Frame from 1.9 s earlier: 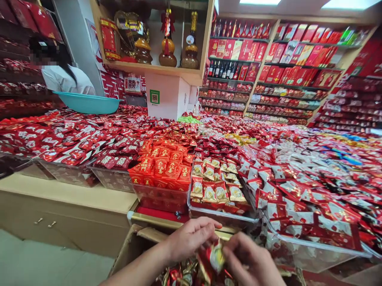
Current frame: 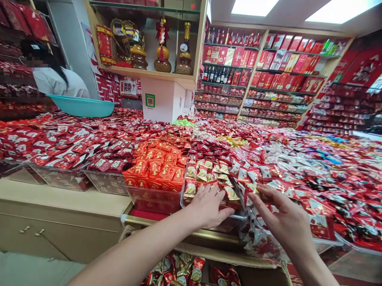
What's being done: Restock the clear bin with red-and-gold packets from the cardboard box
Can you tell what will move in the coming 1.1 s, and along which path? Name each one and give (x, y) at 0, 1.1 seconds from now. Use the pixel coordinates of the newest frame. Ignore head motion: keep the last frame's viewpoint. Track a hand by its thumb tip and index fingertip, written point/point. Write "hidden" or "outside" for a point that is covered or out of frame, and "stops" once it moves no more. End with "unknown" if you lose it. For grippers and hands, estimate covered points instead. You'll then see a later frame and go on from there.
right hand: (253, 197)/(256, 189) (230, 190)/(233, 195)

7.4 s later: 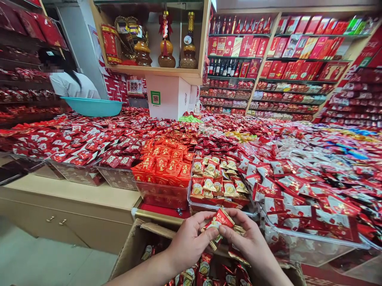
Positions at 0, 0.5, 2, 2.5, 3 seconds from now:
red-and-gold candy packet: (220, 223) (220, 224) hidden (228, 216) (222, 222)

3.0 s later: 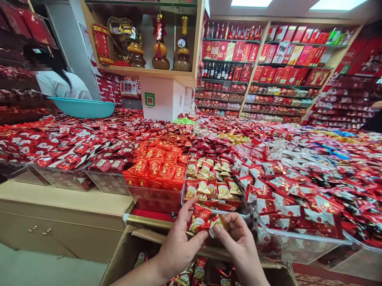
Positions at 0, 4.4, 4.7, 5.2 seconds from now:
red-and-gold candy packet: (216, 226) (216, 212) (213, 156) (212, 164)
red-and-gold candy packet: (200, 218) (186, 220) (189, 217) (198, 225)
left hand: (208, 230)/(197, 198) (195, 216)/(189, 200) (193, 218)/(186, 198) (200, 236)/(195, 205)
right hand: (217, 225)/(223, 219) (221, 210)/(219, 199) (217, 157)/(215, 153) (214, 163)/(217, 165)

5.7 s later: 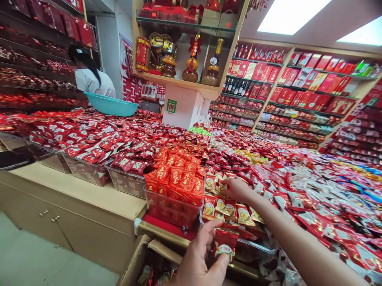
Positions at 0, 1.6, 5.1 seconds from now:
red-and-gold candy packet: (225, 245) (219, 177) hidden
left hand: (228, 260)/(223, 224) (227, 260)/(223, 224) (237, 271)/(232, 248)
right hand: (224, 191)/(221, 186) (225, 175)/(222, 174) unknown

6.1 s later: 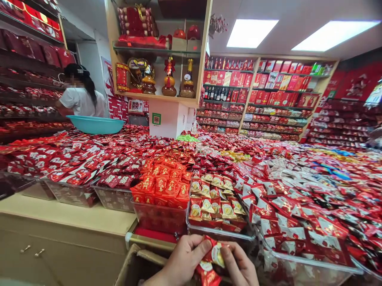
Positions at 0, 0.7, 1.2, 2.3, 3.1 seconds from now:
red-and-gold candy packet: (215, 253) (217, 245) (203, 174) (207, 179) (207, 179)
red-and-gold candy packet: (208, 273) (206, 269) (204, 264) (208, 264) (214, 251)
left hand: (213, 241)/(217, 258) (210, 234)/(212, 246) (206, 229)/(209, 245) (211, 253)/(212, 246) (207, 234)/(202, 225)

